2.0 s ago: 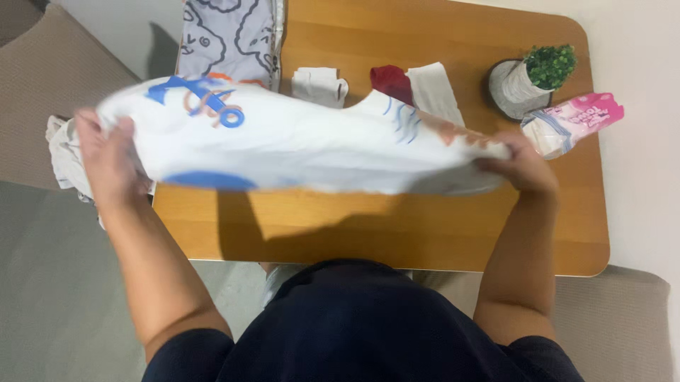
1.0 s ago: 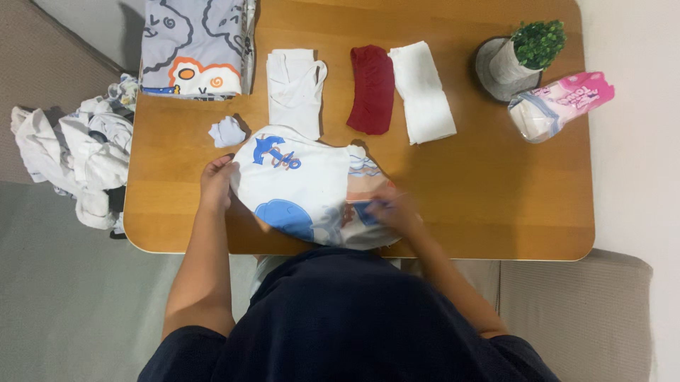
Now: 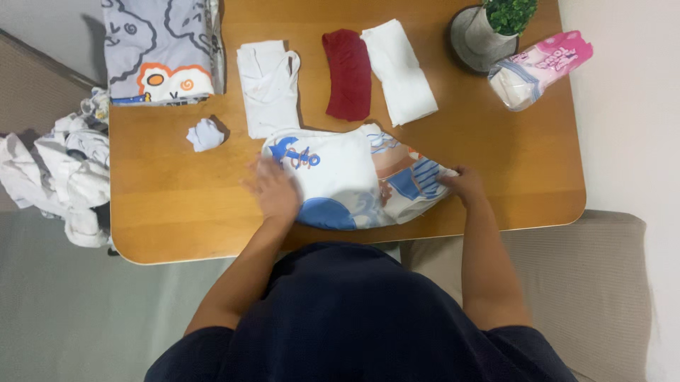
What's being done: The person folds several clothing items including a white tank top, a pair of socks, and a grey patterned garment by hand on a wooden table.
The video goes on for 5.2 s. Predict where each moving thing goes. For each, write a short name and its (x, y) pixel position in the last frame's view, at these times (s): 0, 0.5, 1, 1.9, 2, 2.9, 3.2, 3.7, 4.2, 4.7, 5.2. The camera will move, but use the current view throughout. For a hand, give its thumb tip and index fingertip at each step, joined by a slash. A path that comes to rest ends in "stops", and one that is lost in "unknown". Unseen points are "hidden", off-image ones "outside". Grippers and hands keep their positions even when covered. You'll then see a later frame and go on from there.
white cloth with nautical print: (353, 178) (354, 172) (373, 168) (321, 186) (304, 179) (152, 53) (127, 47) stops
left hand: (304, 178)/(282, 160) (296, 171)/(260, 151) (299, 160)/(295, 151) (305, 183)/(309, 163) (285, 184)/(291, 162) (191, 97)/(150, 62) (198, 105)/(199, 99) (248, 131)/(243, 124) (190, 176)/(193, 178) (122, 328)/(125, 332) (84, 298)/(87, 303)
right hand: (440, 180)/(446, 175) (444, 165)/(450, 159) (438, 165)/(451, 149) (352, 172)/(367, 150) (338, 173)/(337, 146) (184, 84)/(181, 56) (270, 71)/(275, 74) (269, 99)/(269, 98) (255, 87)/(258, 87) (126, 333)/(124, 333) (85, 185)/(53, 186)

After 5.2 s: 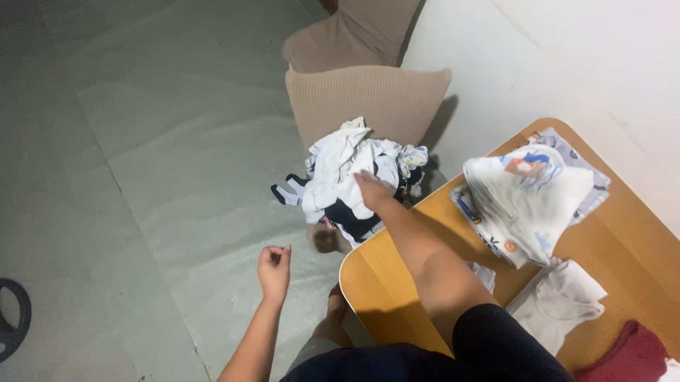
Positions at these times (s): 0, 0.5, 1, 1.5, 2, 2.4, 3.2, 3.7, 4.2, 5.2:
small white towel: (359, 180) (379, 158) outside outside outside outside outside outside outside (516, 346)
left hand: (286, 250)/(282, 253) (310, 194)/(311, 190) (540, 339)/(554, 337) outside (617, 336)/(595, 318) outside/(482, 367) outside/(499, 371) outside/(446, 381) (452, 363)/(442, 357) (438, 314)/(429, 299)
right hand: (364, 191)/(352, 174) (425, 198)/(427, 195) outside outside outside outside outside outside outside (448, 350)/(445, 329)

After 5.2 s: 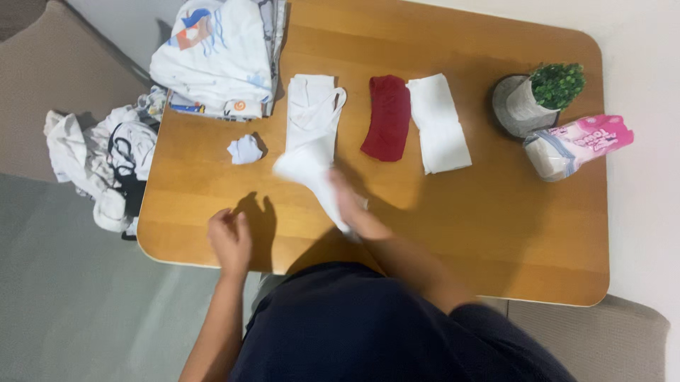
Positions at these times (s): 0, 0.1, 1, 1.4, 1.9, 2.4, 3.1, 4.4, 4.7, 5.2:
small white towel: (317, 183) (346, 181) (427, 108) (426, 124) stops
small white towel: (109, 210) (109, 210) (109, 210) (109, 210) (113, 199) (19, 199) (194, 164) (295, 185) (294, 182) (315, 211)
left hand: (242, 215)/(230, 211) (235, 216)/(223, 211) (196, 253)/(182, 252) (139, 231)/(129, 229) (115, 191)/(110, 193) outside (32, 151)/outside (250, 187)/(224, 186) (266, 195)/(251, 196) (253, 201)/(222, 195)
right hand: (304, 226)/(290, 215) (310, 219)/(296, 206) (393, 94)/(411, 80) (368, 111)/(388, 96) (355, 132)/(364, 113) (80, 229)/(47, 174) (328, 84)/(339, 82) (335, 162)/(350, 158) (336, 176)/(344, 174) (375, 185)/(376, 179)

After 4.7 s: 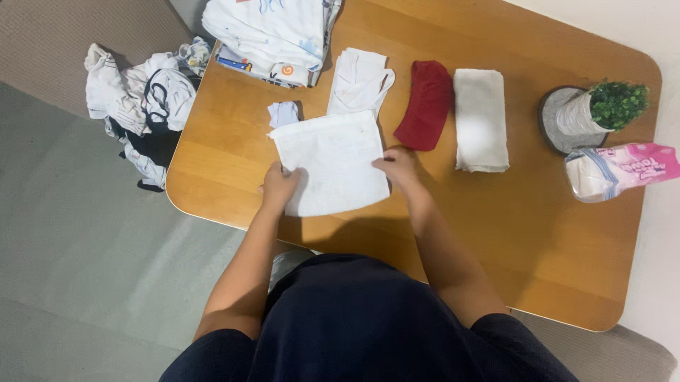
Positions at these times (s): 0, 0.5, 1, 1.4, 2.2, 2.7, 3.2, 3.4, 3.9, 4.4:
small white towel: (331, 163) (359, 195) (353, 190) (353, 199) (488, 139) (480, 148) stops
white tank top with black trim: (168, 99) (168, 99) (168, 99) (168, 99) (168, 99) (168, 99) (185, 128) (178, 131) (210, 138) (318, 203)
left hand: (301, 172)/(285, 170) (299, 175)/(269, 164) (347, 201)/(345, 171) (342, 190)/(332, 162) (500, 75)/(512, 65) (232, 104)/(232, 101) (181, 129)/(174, 136) (157, 104)/(154, 114) (174, 94)/(182, 89) (315, 210)/(319, 169)
right hand: (373, 165)/(380, 164) (419, 180)/(420, 175) (349, 200)/(356, 170) (367, 196)/(373, 178) (495, 175)/(493, 173) (484, 192)/(492, 194) (424, 161)/(449, 151) (379, 147)/(393, 132) (220, 165)/(221, 126) (338, 183)/(340, 165)

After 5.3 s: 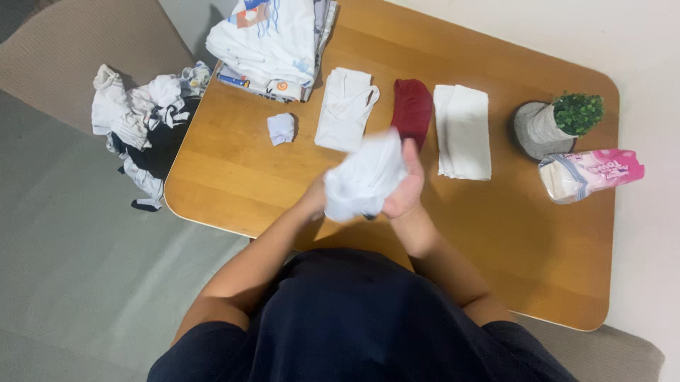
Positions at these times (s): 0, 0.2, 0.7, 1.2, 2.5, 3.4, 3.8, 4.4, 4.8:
white tank top with black trim: (364, 178) (380, 161) (347, 196) (306, 173) (340, 138) (324, 203) (328, 184) (334, 180) (346, 193)
left hand: (345, 181)/(349, 170) (327, 177)/(323, 156) (349, 181)/(358, 175) (295, 144)/(311, 144) (234, 162)/(237, 139) (282, 170)/(281, 174) (258, 175)/(275, 171) (228, 162)/(215, 145) (194, 162)/(178, 159)
right hand: (414, 143)/(381, 135) (441, 148)/(390, 122) (362, 243)/(348, 202) (400, 183)/(365, 171) (440, 160)/(419, 161) (376, 179)/(378, 177) (398, 168)/(392, 164) (438, 175)/(427, 148) (492, 210)/(495, 167)

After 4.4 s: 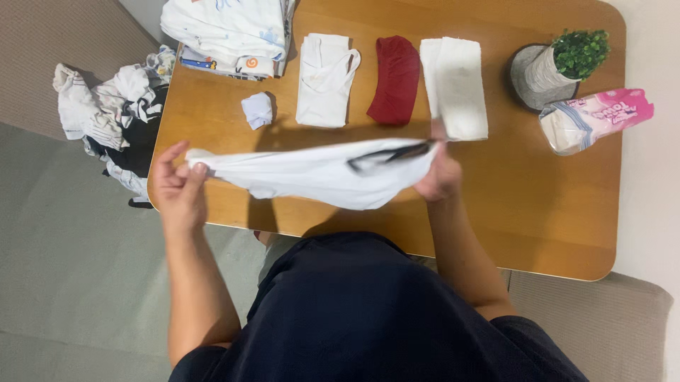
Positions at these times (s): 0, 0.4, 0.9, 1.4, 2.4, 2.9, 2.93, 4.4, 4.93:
white tank top with black trim: (319, 173) (331, 190) (311, 167) (316, 169) (312, 150) (312, 167) (313, 167) (299, 186) (296, 194)
left hand: (202, 168)/(185, 151) (162, 176)/(143, 176) (261, 174)/(256, 166) (254, 234)/(264, 225) (256, 169)/(257, 172) (253, 154)/(242, 146) (254, 148)/(242, 138) (244, 180)/(269, 176) (261, 186)/(265, 184)
right hand: (431, 153)/(417, 126) (492, 190)/(492, 141) (399, 162)/(401, 155) (393, 202)/(384, 197) (381, 165)/(385, 168) (378, 143)/(381, 139) (376, 139)/(382, 132) (299, 177)/(302, 172) (310, 195)/(313, 187)

